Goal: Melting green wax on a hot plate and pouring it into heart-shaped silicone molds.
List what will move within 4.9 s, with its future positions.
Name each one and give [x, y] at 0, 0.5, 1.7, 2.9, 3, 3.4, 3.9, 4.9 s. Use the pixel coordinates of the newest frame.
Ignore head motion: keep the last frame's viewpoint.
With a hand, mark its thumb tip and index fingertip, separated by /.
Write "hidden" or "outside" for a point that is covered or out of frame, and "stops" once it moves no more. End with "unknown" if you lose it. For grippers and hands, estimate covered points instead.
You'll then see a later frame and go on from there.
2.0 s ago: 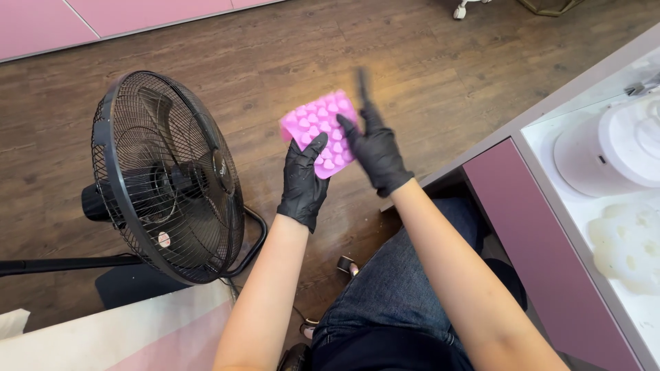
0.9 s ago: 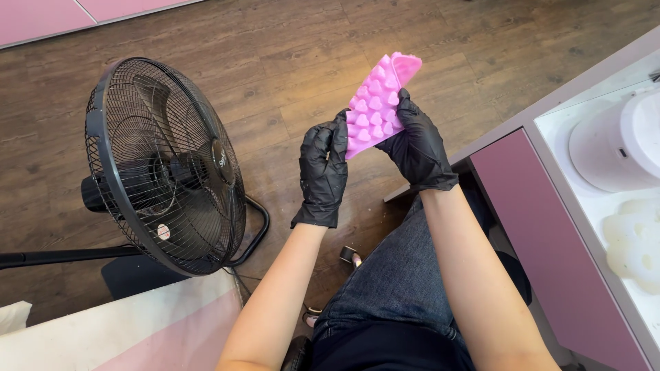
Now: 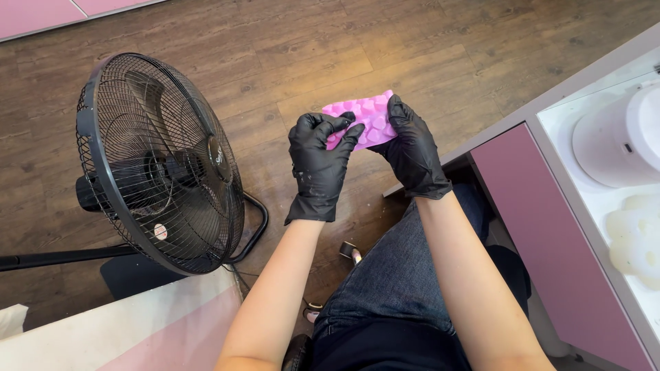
pink silicone heart mold: [361, 121] [367, 133] [354, 138] outside outside outside stops
left hand: [360, 129]/[348, 116] [313, 113]/[323, 119] [292, 119]/[311, 112] outside outside outside outside outside
right hand: [400, 100]/[377, 99] [405, 98]/[385, 102] [414, 123]/[399, 103] outside outside outside outside outside

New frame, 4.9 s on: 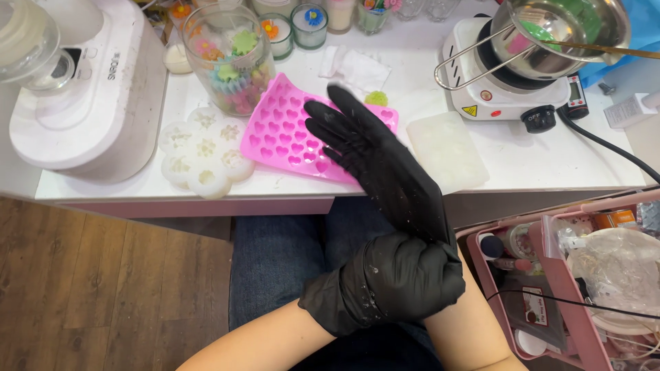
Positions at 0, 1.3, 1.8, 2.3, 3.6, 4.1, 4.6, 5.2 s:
pink silicone heart mold: [312, 137] [312, 137] [343, 137] [302, 211] outside outside outside [67, 370]
left hand: [448, 268]/[434, 266] [364, 251]/[346, 237] [349, 236]/[334, 233] [316, 200]/[332, 171] outside outside outside outside/[97, 369]
right hand: [393, 135]/[351, 116] [368, 146]/[357, 119] [343, 187]/[329, 144] [356, 212]/[332, 187] outside [53, 353]/[64, 331] [70, 341]/[87, 319] [79, 345]/[96, 319]

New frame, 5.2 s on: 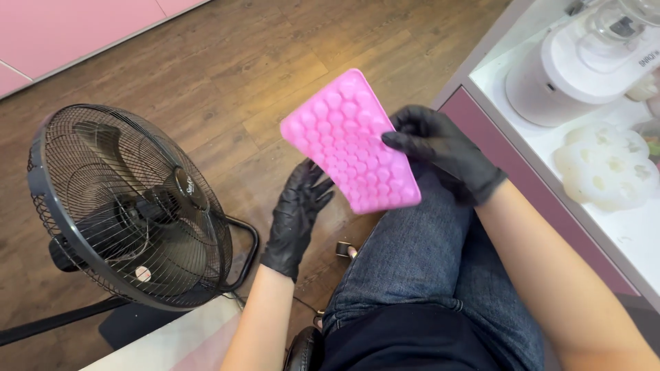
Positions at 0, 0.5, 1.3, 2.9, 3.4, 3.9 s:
pink silicone heart mold: [351, 142] [496, 190] [628, 192] outside stops
left hand: [297, 173]/[312, 157] [466, 205]/[466, 172] [564, 166]/[631, 178] outside unknown
right hand: [388, 139]/[389, 134] [549, 260]/[547, 225] outside outside outside outside

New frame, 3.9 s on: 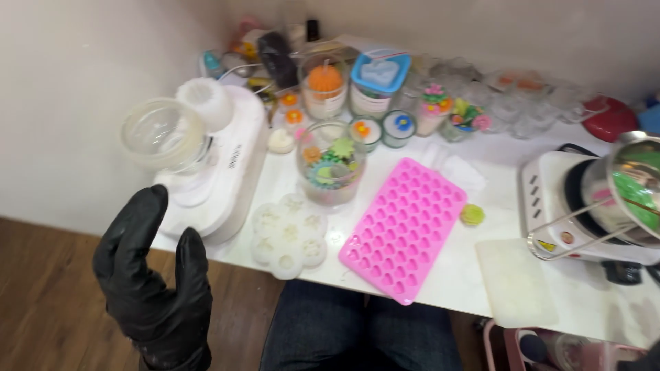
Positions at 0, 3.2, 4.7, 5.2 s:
white flower-shaped silicone mold: [289, 236] [300, 244] [436, 257] [452, 255]
translucent rectangular silicone mold: [516, 281] [516, 281] [505, 271] [521, 281]
left hand: [219, 340]/[213, 311] [313, 311]/[313, 258] [437, 301]/[450, 263] [454, 301]/[472, 269]
right hand: [563, 269]/[587, 256] outside/[636, 347] [480, 303]/[533, 272] [535, 336]/[555, 289]

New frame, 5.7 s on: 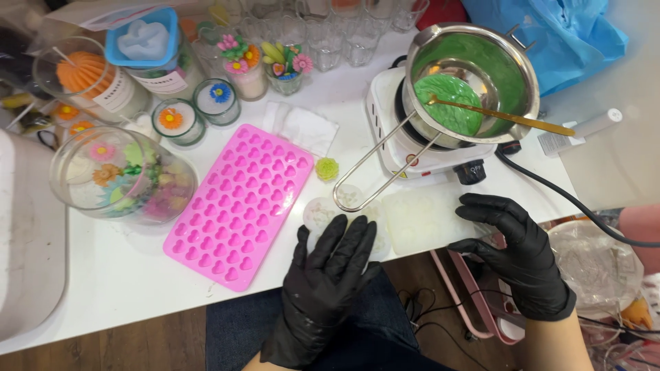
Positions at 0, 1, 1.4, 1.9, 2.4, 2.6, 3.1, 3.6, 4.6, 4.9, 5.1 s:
pink silicone heart mold: [240, 206] [205, 252] [218, 258] [149, 317] [121, 318] [189, 264] stops
white flower-shaped silicone mold: [345, 227] [363, 250] stops
translucent rectangular silicone mold: [426, 218] [444, 227] stops
glass jar of colorful wax flowers: [126, 177] [126, 177] [122, 223] [203, 175] [245, 159] [244, 144] stops
steel melting pot with wire handle: [470, 86] [470, 86] [470, 86] [470, 86] [470, 86] [470, 86] [470, 86] [465, 84] [372, 166] [364, 182] [364, 183]
long gold stirring spoon: [501, 115] [501, 115] [501, 115] [501, 115] [501, 115] [501, 115] [501, 115] [518, 96] [497, 196] [485, 209] [483, 211]
left hand: [373, 258]/[369, 227] [251, 288]/[244, 246] [256, 283]/[262, 254] [176, 340]/[195, 297] [195, 351]/[171, 285] [211, 314]/[189, 258] [297, 240]/[289, 173] [407, 173]/[399, 167] [296, 284]/[296, 254] [283, 287]/[287, 254] [280, 290]/[287, 257]
right hand: [457, 253]/[462, 209] [402, 297]/[398, 278] [167, 258]/[123, 220] [216, 217]/[213, 193] [252, 195]/[251, 175] [228, 224]/[203, 161] [625, 164]/outside [549, 102]/[558, 81] [559, 218]/[545, 201] [543, 230]/[528, 209] [542, 232]/[530, 215]

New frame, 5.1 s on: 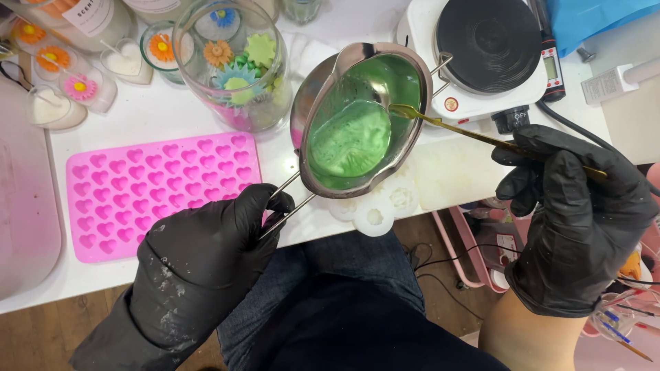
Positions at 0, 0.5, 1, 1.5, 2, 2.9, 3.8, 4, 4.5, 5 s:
steel melting pot with wire handle: [362, 120] [370, 119] [372, 116] [377, 112] [375, 108] [374, 109] [374, 105] [376, 103] stops
long gold stirring spoon: [497, 142] [489, 144] [484, 143] [488, 141] [489, 142] [485, 143] [485, 138] stops
left hand: [272, 231]/[279, 196] [275, 229]/[275, 202] [270, 225]/[274, 200] [268, 221]/[279, 196] [268, 223]/[272, 190] [269, 226]/[273, 185] [265, 224]/[272, 186] [265, 222]/[272, 182] [269, 219]/[277, 185] [272, 218]/[277, 180]
right hand: [559, 161]/[545, 145] [548, 166]/[532, 148] [539, 166]/[525, 148] [545, 164]/[532, 146] [547, 165]/[536, 146] [541, 161]/[530, 151] [537, 161]/[526, 145] stops

